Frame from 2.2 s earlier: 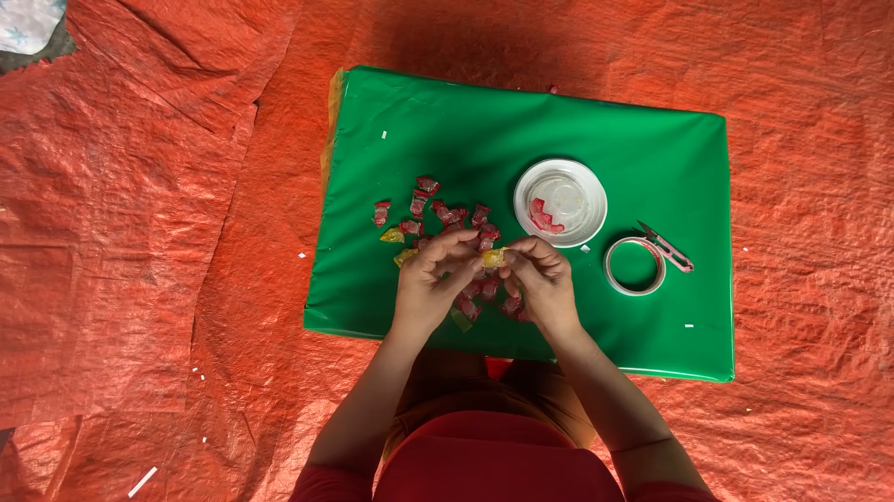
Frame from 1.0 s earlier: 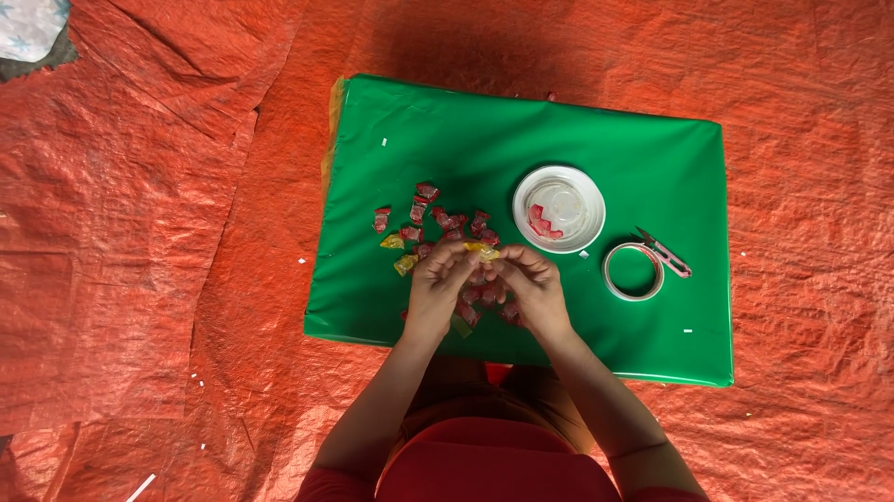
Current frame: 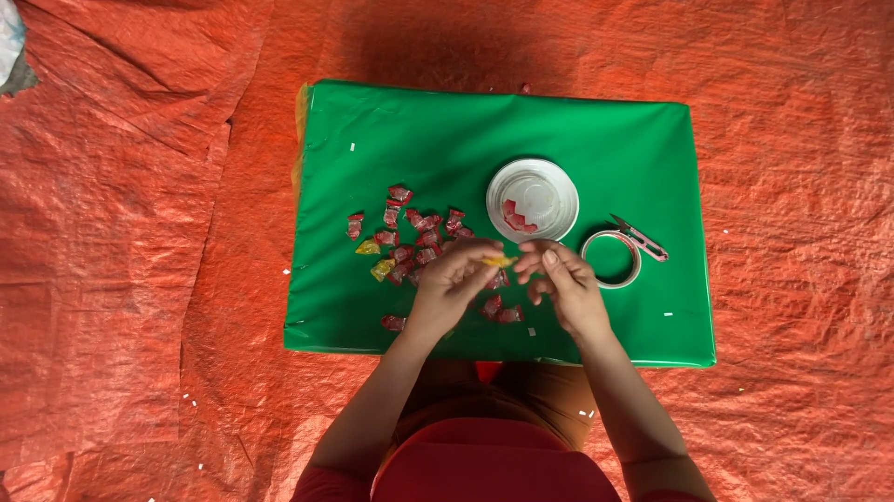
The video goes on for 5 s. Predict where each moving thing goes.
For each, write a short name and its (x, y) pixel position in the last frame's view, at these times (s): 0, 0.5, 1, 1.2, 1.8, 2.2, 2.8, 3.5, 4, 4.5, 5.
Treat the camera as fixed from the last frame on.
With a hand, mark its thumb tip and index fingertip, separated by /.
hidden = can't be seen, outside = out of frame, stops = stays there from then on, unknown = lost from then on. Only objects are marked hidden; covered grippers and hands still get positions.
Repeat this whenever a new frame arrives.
yellow wrapped candy: (497, 261) (497, 258) (505, 256) (502, 255) (554, 269) (566, 281) (573, 265) (569, 258) (576, 263) (579, 265) (587, 276)
roll of white tape: (609, 258) (609, 258) (609, 258) (609, 258) (604, 283) (596, 255) (608, 237) (602, 222) (608, 223) (615, 229) (619, 245)
pink thread snips: (641, 240) (641, 240) (641, 240) (641, 240) (641, 240) (641, 240) (644, 239) (666, 264) (637, 260) (641, 262) (665, 279)
left hand: (495, 270)/(499, 255) (500, 267)/(500, 248) (505, 255)/(504, 239) (496, 251)/(503, 239) (585, 277)/(574, 258) (601, 287)/(600, 272) (613, 264)/(611, 253) (607, 259)/(605, 246) (611, 260)/(612, 247) (615, 266)/(616, 253) (619, 273)/(621, 264)
right hand: (546, 251)/(526, 245) (510, 257)/(507, 252) (509, 264)/(509, 255) (583, 256)/(583, 247) (621, 257)/(627, 252) (617, 267)/(626, 257) (645, 232)/(679, 205) (671, 259)/(658, 240) (620, 270)/(625, 245) (629, 268)/(628, 250) (652, 283)/(654, 266)

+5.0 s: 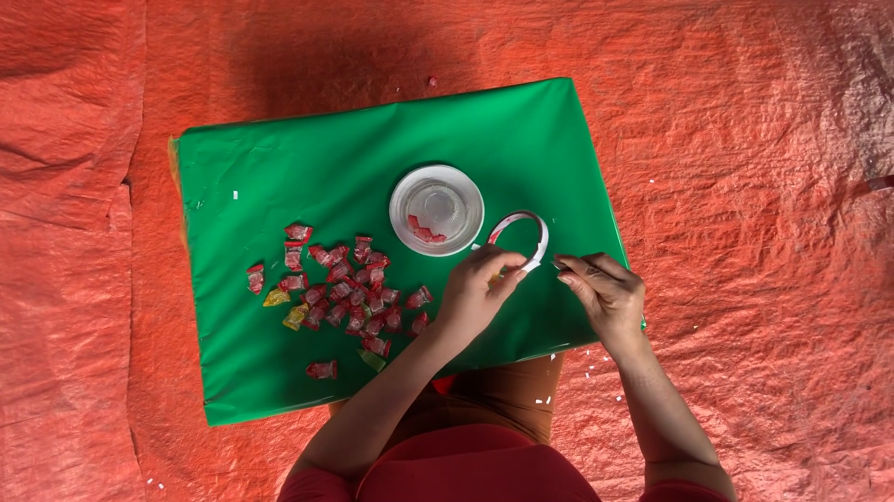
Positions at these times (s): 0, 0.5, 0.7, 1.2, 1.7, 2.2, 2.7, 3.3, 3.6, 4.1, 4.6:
yellow wrapped candy: (494, 280) hidden hidden hidden (428, 257) (369, 257) (370, 250) (374, 248) (376, 250) (378, 247) (250, 307)
roll of white tape: (517, 243) (509, 251) (513, 254) (514, 267) (505, 269) stops
small piece of white tape: hidden hidden hidden (559, 237) (478, 266) (428, 247) (422, 248) hidden hidden hidden hidden
left hand: (524, 271)/(524, 261) (511, 279)/(516, 273) (513, 279)/(518, 275) (509, 289)/(525, 275) (441, 266)/(436, 241) (396, 259)/(384, 221) (400, 256)/(394, 231) (393, 251)/(389, 227) (398, 253)/(396, 229) (396, 251)/(398, 230) (264, 308)/(256, 284)
right hand: (556, 274)/(554, 257) (562, 252)/(553, 238) (543, 266)/(538, 251) (570, 242)/(563, 237) (481, 273)/(479, 262) (434, 252)/(429, 243) (425, 248)/(420, 241) (420, 251)/(418, 246) (412, 250)/(410, 249) (416, 251)/(415, 248) (407, 274)/(392, 255)

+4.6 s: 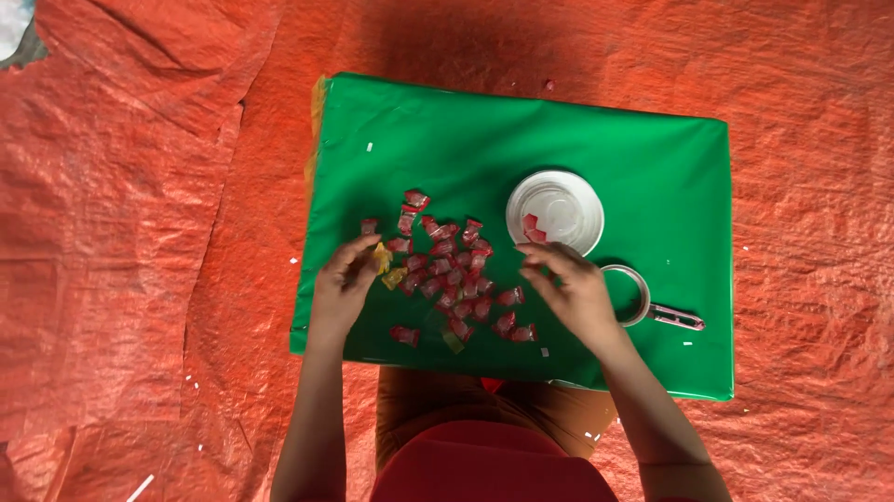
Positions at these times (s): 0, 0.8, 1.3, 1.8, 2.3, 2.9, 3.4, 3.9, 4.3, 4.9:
yellow wrapped candy: (381, 258) (374, 279) (370, 292) stops
red wrapped candy: hidden (502, 247) (527, 258) (539, 262) (544, 258) (546, 254) (565, 239) stops
small piece of white tape: hidden hidden hidden (572, 224) (581, 216) (602, 209) (642, 194) (577, 268) (592, 261) (580, 250)
left hand: (374, 260)/(376, 236) (379, 276)/(368, 261) (520, 254)/(523, 248) (526, 257)/(533, 241) (520, 252)/(536, 238) (537, 252)/(531, 215) (553, 231)/(548, 182) (569, 255)/(569, 248) (570, 247)/(572, 244) (575, 246)/(574, 243)
right hand: (522, 272)/(518, 249) (520, 248)/(526, 208) (544, 264)/(564, 225) (539, 266)/(572, 225) (553, 260)/(587, 217) (550, 260)/(602, 210) (578, 245)/(655, 197) (567, 272)/(569, 275) (598, 261)/(596, 257) (587, 251)/(581, 244)

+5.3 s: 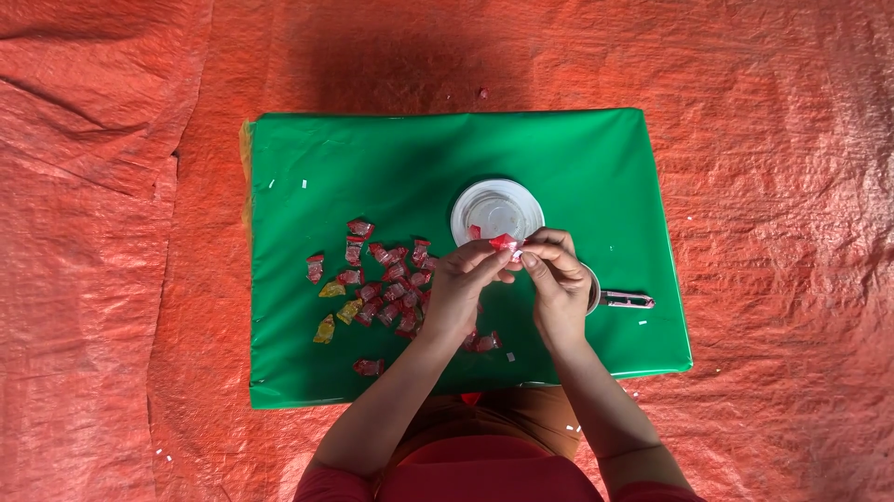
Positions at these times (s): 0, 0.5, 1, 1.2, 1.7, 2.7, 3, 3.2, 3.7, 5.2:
red wrapped candy: (504, 247) (507, 249) (504, 249) (503, 254) (501, 253) (487, 253) (481, 252) (482, 251) (486, 253) (534, 336)
left hand: (512, 251)/(509, 252) (522, 263)/(514, 253) (515, 263)/(490, 212) (512, 267)/(485, 211) (499, 271)/(498, 231) (482, 267)/(447, 217) (484, 268)/(447, 214) (484, 272)/(449, 219) (484, 270)/(458, 219) (521, 346)/(517, 297)
right hand: (522, 253)/(519, 248) (520, 256)/(521, 247) (519, 261)/(519, 251) (527, 256)/(537, 232) (512, 252)/(513, 259) (502, 265)/(516, 252) (494, 262)/(491, 259) (493, 260)/(494, 259) (494, 263)/(493, 261) (557, 339)/(550, 301)

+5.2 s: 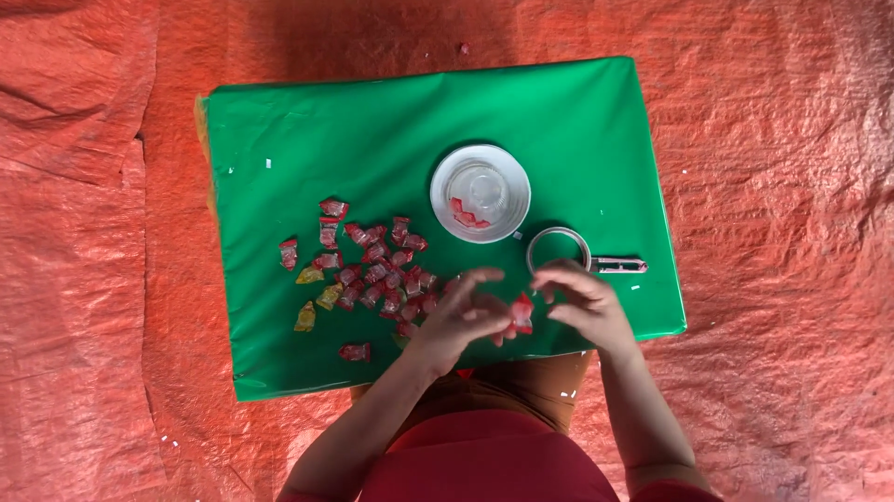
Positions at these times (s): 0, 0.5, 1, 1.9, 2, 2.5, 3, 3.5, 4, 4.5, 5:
red wrapped candy: (521, 312) (525, 322) (522, 203) (495, 216) stops
left hand: (508, 324)/(503, 273) (514, 328)/(513, 306) (454, 239)/(449, 236) (478, 235)/(467, 196) (478, 232)/(467, 190) (482, 225)/(469, 184) (488, 224)/(500, 177) (485, 221)/(502, 174) (489, 216)/(505, 174) (486, 214)/(506, 153) (490, 220)/(504, 139)
right hand: (545, 315)/(537, 275) (523, 332)/(521, 319) (524, 210)/(524, 199) (501, 219)/(500, 211) (498, 219)/(498, 212) (502, 215)/(503, 209) (500, 213)/(500, 205) (503, 212)/(502, 205) (513, 210)/(521, 207) (501, 217)/(507, 165) (495, 221)/(506, 163)

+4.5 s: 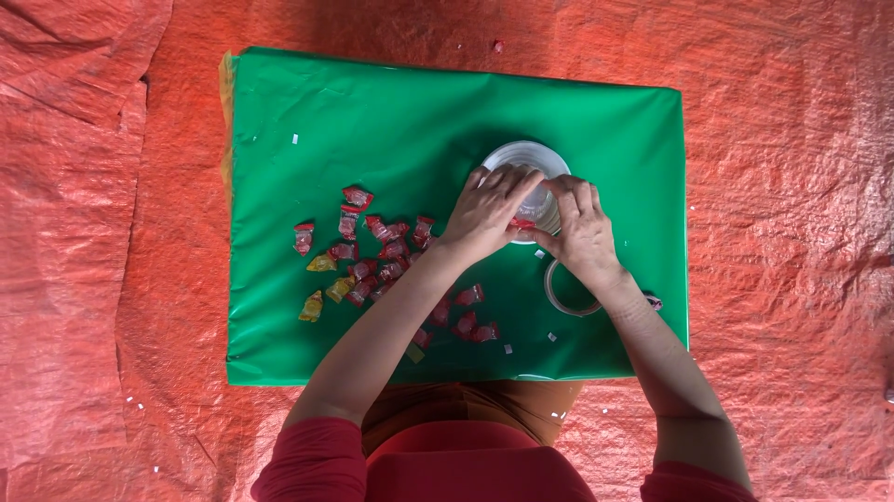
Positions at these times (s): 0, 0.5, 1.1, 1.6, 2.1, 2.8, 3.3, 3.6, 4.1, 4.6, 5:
red wrapped candy: (353, 351) (353, 351) (353, 351) (353, 351) (353, 351) (353, 351) (353, 351) (358, 351) (493, 324) (545, 318) (535, 316)
green wrapped candy: (413, 353) (413, 353) (413, 353) (413, 353) (413, 353) (413, 353) (413, 353) (407, 352) (411, 330) (415, 306) (415, 306)
left hand: (509, 227)/(546, 170) (514, 234)/(548, 157) (493, 237)/(520, 151) (438, 225)/(437, 187) (483, 371)/(471, 364) (295, 271)/(286, 251) (364, 363)/(354, 338) (364, 352)/(357, 345) (493, 330)/(494, 318) (532, 317)/(530, 313) (522, 306)/(523, 316)
right hand: (526, 233)/(544, 183) (520, 236)/(542, 180) (522, 241)/(539, 181) (545, 225)/(563, 179) (556, 271)/(559, 252) (525, 298)/(524, 288) (419, 363)/(411, 350) (419, 359)/(412, 355) (581, 326)/(582, 309) (532, 324)/(539, 313) (532, 319)/(531, 311)

